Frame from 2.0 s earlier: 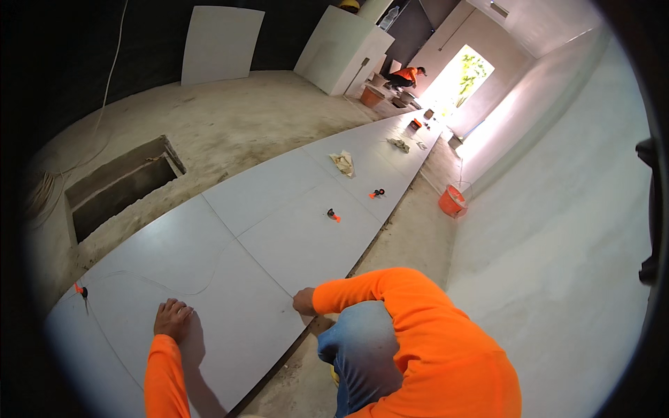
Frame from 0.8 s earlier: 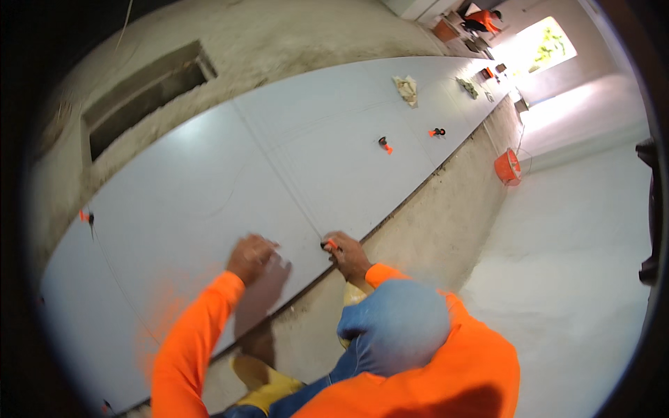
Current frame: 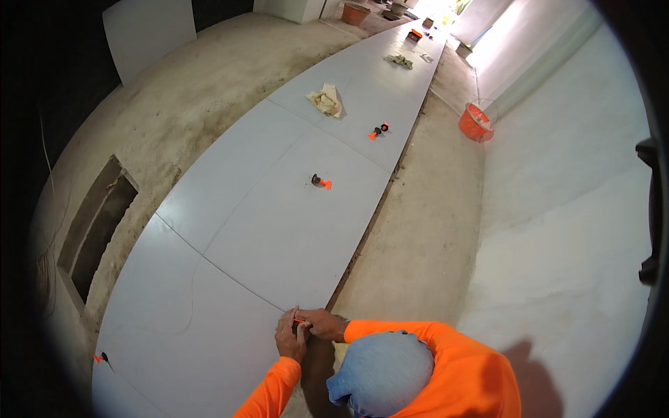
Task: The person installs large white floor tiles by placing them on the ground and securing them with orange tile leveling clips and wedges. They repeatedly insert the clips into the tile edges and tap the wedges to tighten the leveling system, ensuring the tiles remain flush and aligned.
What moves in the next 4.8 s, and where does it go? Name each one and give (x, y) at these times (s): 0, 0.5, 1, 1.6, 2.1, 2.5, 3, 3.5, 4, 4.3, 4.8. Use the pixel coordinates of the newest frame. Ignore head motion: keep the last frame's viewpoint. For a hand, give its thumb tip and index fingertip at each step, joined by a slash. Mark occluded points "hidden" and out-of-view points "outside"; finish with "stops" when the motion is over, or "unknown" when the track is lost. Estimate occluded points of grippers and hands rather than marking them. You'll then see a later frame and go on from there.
left hand: (305, 324)/(296, 308) (302, 326)/(295, 310) (306, 324)/(294, 310) (308, 324)/(296, 311) (300, 325)/(292, 313) (299, 326)/(292, 317) (305, 323)/(295, 322) (303, 322)/(296, 320) (300, 323)/(296, 314) (297, 323)/(291, 317) (290, 322)/(298, 314)
right hand: (307, 328)/(289, 315) (304, 326)/(301, 319) (308, 325)/(298, 321) (309, 325)/(294, 319) (306, 325)/(297, 322) (303, 327)/(295, 318) (306, 321)/(300, 310) (301, 329)/(296, 317) (314, 311)/(313, 297) (315, 319)/(313, 307) (316, 329)/(312, 321)

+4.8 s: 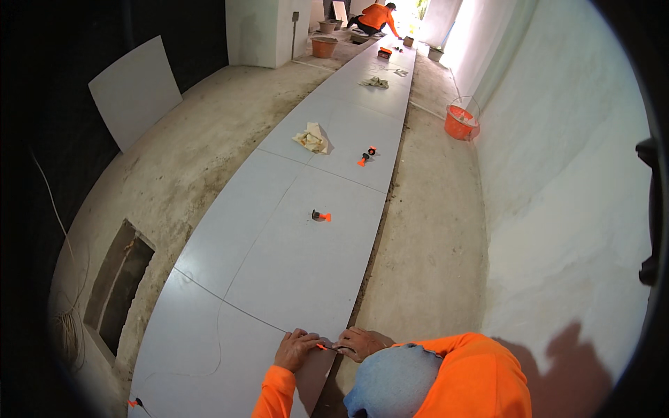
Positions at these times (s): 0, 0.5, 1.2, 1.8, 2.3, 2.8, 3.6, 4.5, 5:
left hand: (315, 350)/(321, 342) (313, 347)/(320, 339) (320, 350)/(322, 344) (318, 352)/(309, 339) (329, 348)/(319, 337) (325, 346)/(318, 337) (325, 351)/(313, 336) (326, 349)/(315, 343) (317, 350)/(322, 338)
right hand: (341, 353)/(336, 346) (340, 349)/(337, 342) (341, 349)/(338, 341) (323, 355)/(318, 348) (328, 351)/(320, 346) (329, 352)/(323, 350) (327, 352)/(314, 341) (348, 345)/(343, 339) (344, 348)/(339, 342)

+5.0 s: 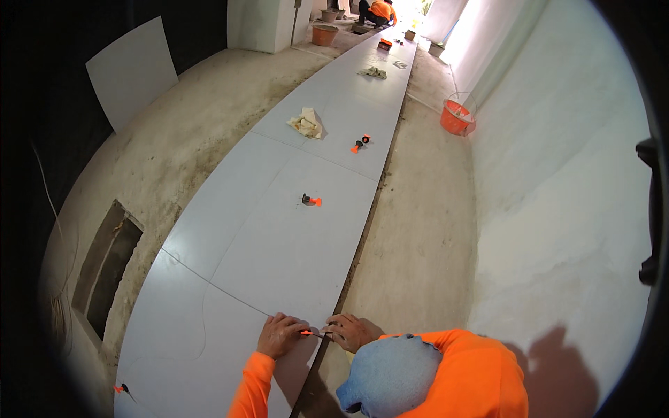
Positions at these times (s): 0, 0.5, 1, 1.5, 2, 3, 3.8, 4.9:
orange and black tile leveling clip: (305, 331) (307, 331) (308, 331) (308, 332) (307, 330) (312, 320) (317, 315) (318, 314)
left hand: (303, 336)/(308, 325) (313, 332)/(307, 331) (300, 335)/(307, 325) (310, 334)/(303, 331) (290, 348)/(285, 334) (196, 402)/(189, 400) stops
right hand: (330, 336)/(325, 329) (332, 338)/(325, 330) (334, 336)/(329, 332) (335, 337)/(328, 329) (321, 338)/(318, 325) (320, 318)/(315, 311) (316, 313)/(326, 308) (316, 312)/(328, 312)

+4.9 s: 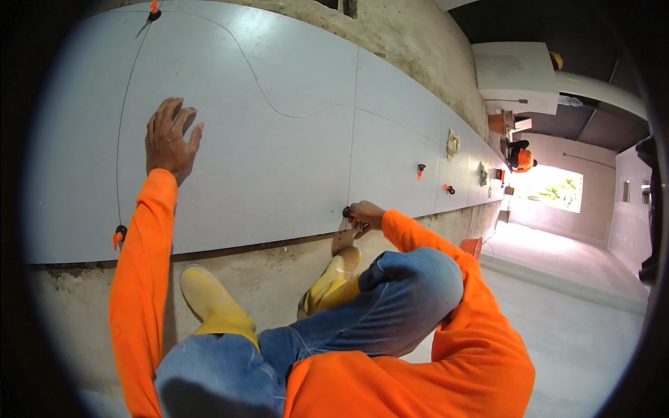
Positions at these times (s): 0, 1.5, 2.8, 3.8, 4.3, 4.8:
right hand: (349, 211)/(350, 221) (346, 210)/(352, 218) (345, 214)/(353, 225) (352, 216)/(355, 218) (351, 215)/(355, 212) (353, 211)/(342, 210)

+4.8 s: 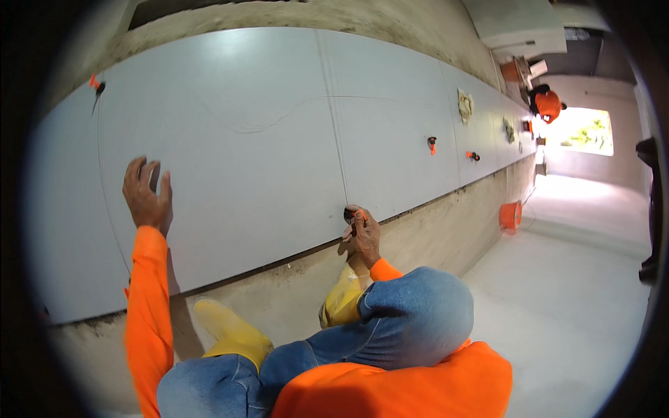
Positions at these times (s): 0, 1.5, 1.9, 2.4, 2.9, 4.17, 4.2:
right hand: (357, 210)/(347, 209) (345, 213)/(339, 219) (341, 216)/(339, 221) (340, 218)/(342, 221) (344, 217)/(343, 217) (352, 208)/(364, 217) (352, 208)/(363, 217)

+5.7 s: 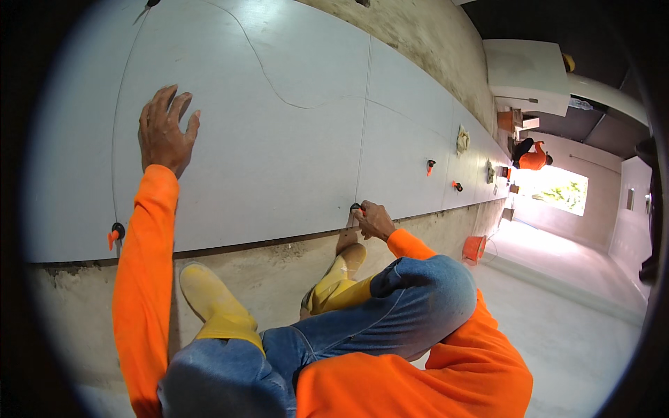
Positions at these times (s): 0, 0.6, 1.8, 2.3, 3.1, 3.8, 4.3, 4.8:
left hand: (191, 114)/(184, 97) (190, 114)/(184, 96) (190, 114)/(184, 97) (189, 115)/(183, 98) (190, 113)/(184, 97) (190, 113)/(184, 96) (189, 113)/(182, 96) (218, 133)/(228, 114)
right hand: (356, 213)/(362, 213) (358, 213)/(362, 210) (359, 206)/(363, 216) (361, 214)/(364, 213) (357, 206)/(362, 214) (361, 203)/(358, 219) (355, 211)/(360, 208) (377, 202)/(371, 205)

